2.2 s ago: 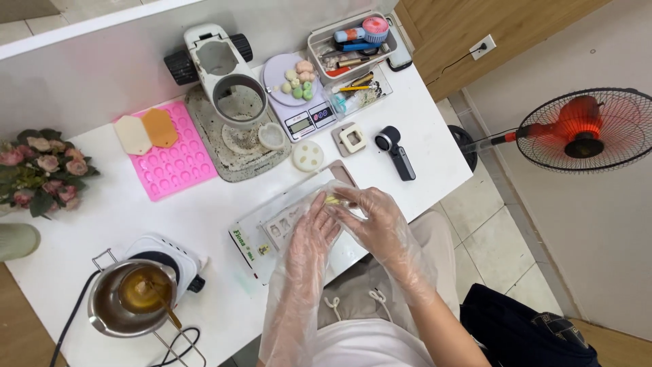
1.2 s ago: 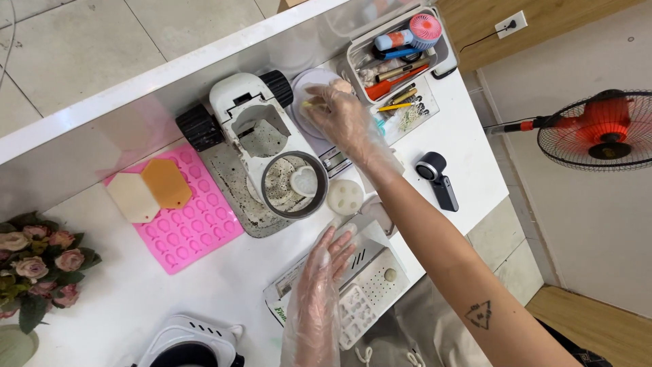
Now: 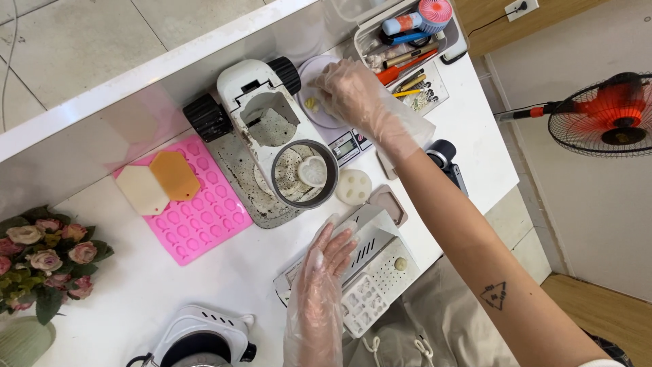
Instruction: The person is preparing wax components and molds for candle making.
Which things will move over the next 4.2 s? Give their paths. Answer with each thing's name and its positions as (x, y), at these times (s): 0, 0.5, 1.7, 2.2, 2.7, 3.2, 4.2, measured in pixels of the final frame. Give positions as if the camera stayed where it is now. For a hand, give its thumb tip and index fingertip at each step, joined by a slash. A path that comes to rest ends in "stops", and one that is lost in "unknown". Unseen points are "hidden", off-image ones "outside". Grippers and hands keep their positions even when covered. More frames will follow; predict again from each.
left hand: (317, 260)/(330, 224) (318, 257)/(331, 223) (324, 257)/(334, 222) (323, 256)/(335, 223) (327, 256)/(340, 226) (327, 264)/(338, 230) outside
right hand: (318, 92)/(314, 85) (316, 95)/(314, 96) (322, 92)/(317, 87) (319, 92)/(317, 88) (320, 93)/(323, 92) (336, 93)/(334, 88) (542, 261)/(527, 237)

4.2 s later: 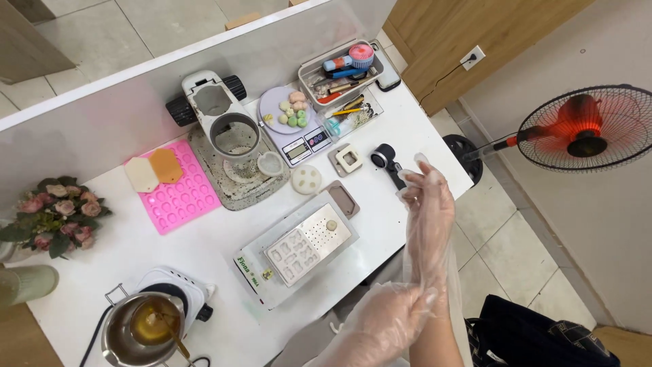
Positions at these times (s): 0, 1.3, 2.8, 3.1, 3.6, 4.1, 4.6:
round white four-cavity silicone mold: (306, 179) (306, 179) (306, 179) (306, 179) (305, 176) (300, 171) (350, 191)
left hand: (433, 296)/(416, 310) outside (334, 213)/(323, 204) (322, 213)/(311, 205) (317, 245)/(306, 233) (290, 263)/(271, 245) (332, 227)/(317, 183)
right hand: (426, 176)/(420, 165) (357, 234)/(351, 223) (370, 177)/(367, 167) (362, 174)/(357, 168) (313, 178)/(313, 163) (316, 166)/(317, 159) (377, 209)/(356, 156)

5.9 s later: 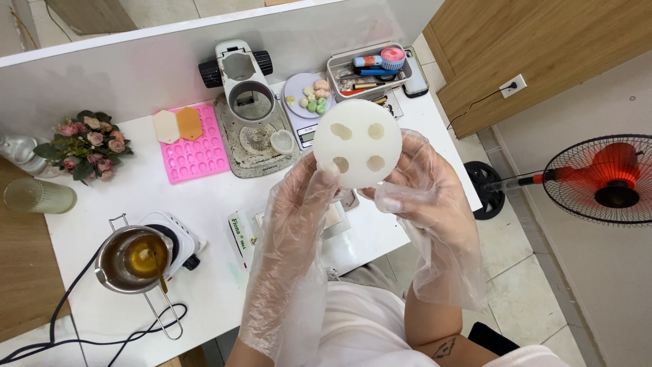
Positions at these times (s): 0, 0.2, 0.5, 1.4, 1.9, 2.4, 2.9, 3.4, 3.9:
round white four-cavity silicone mold: (358, 144) (358, 145) (346, 146) (301, 141) (313, 150) (300, 166) (303, 165) (306, 169) (315, 172)
left hand: (328, 172)/(339, 149) (330, 171)/(339, 148) (327, 170)/(331, 149) (297, 167)/(301, 141) (325, 182)/(295, 132) (326, 165)/(300, 159) (320, 156)/(301, 155) (316, 155)/(310, 149) (333, 161)/(317, 161)
right hand: (391, 202)/(392, 136) (387, 201)/(390, 136) (385, 188)/(381, 139) (412, 153)/(414, 140) (382, 185)/(374, 148) (355, 182)/(355, 155) (347, 177)/(340, 157) (350, 185)/(347, 170) (356, 186)/(355, 166)

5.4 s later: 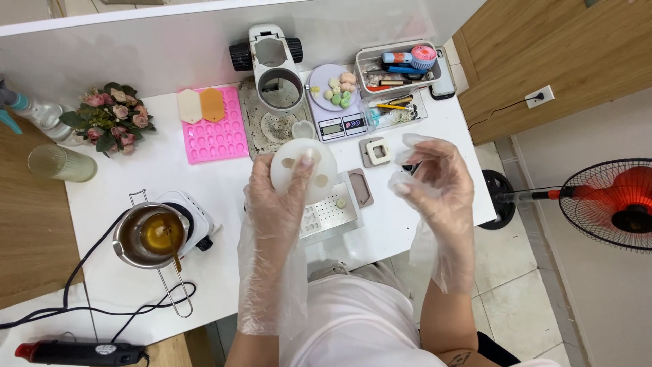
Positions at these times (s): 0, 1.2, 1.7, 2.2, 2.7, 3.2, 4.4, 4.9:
round white four-cavity silicone mold: (304, 171) (330, 183) (277, 190) (221, 228) (267, 180) (391, 189) (273, 134) (256, 128)
left hand: (307, 159)/(293, 160) (271, 170)/(301, 170) (251, 207)/(239, 199) (149, 303)/(146, 264) (303, 324)/(286, 299) (383, 334)/(372, 326) (359, 247)/(354, 260) (321, 250)/(330, 270)
right hand: (403, 178)/(423, 147) (341, 240)/(359, 156) (273, 244)/(246, 180) (209, 288)/(130, 249) (215, 226)/(237, 172) (409, 195)/(393, 182) (281, 154)/(261, 120) (246, 124)/(238, 116)

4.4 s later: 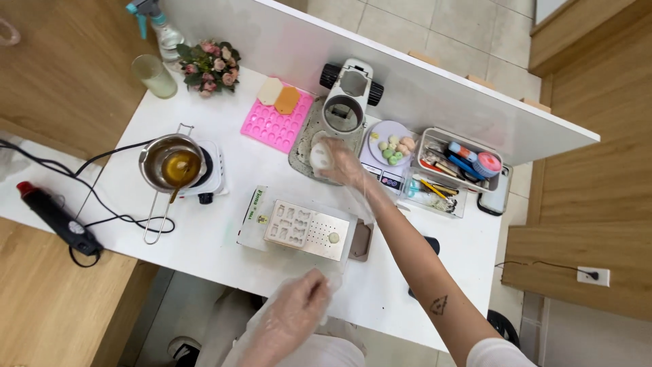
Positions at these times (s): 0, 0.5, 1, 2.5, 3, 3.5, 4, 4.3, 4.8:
round white four-cavity silicone mold: (321, 156) (311, 143) (306, 149) stops
translucent heart-shaped silicone mold: hidden hidden (339, 152) (339, 151) (327, 156) (326, 159) (317, 159) (317, 159) (327, 165)
left hand: (330, 286)/(319, 295) (297, 267)/(294, 291) (290, 269)/(288, 285) (351, 261)/(338, 275) (284, 270)/(276, 277) (230, 264)/(225, 278) (244, 264)/(238, 274) (256, 274)/(246, 287) (206, 261)/(204, 276)
right hand: (316, 174)/(318, 139) (305, 135)/(303, 126) (339, 174)/(339, 134) (373, 178)/(374, 161) (326, 175)/(337, 143) (327, 173)/(334, 149) (377, 195)/(393, 184) (353, 193)/(358, 188) (339, 160)/(343, 159)

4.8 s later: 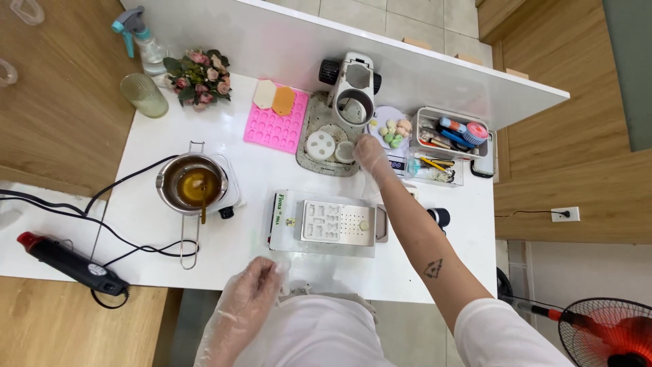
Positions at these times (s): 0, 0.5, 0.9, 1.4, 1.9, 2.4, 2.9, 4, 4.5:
translucent heart-shaped silicone mold: (345, 152) (289, 197) (247, 207) (237, 220) (268, 233) (289, 188) (381, 180) (357, 160) (339, 149)
left hand: (283, 265)/(279, 281) (298, 203)/(292, 188) (236, 197)/(251, 205) (219, 206)/(239, 218) (263, 225)/(256, 228) (261, 187)/(278, 193) (351, 186)/(368, 171) (347, 230)/(346, 247) (282, 245)/(299, 259)
right hand: (354, 145)/(357, 144) (309, 194)/(311, 166) (278, 226)/(274, 205) (267, 239)/(265, 221) (289, 242)/(296, 233) (437, 209)/(433, 210) (632, 275)/(651, 270) (355, 179)/(351, 149) (342, 145)/(337, 134)

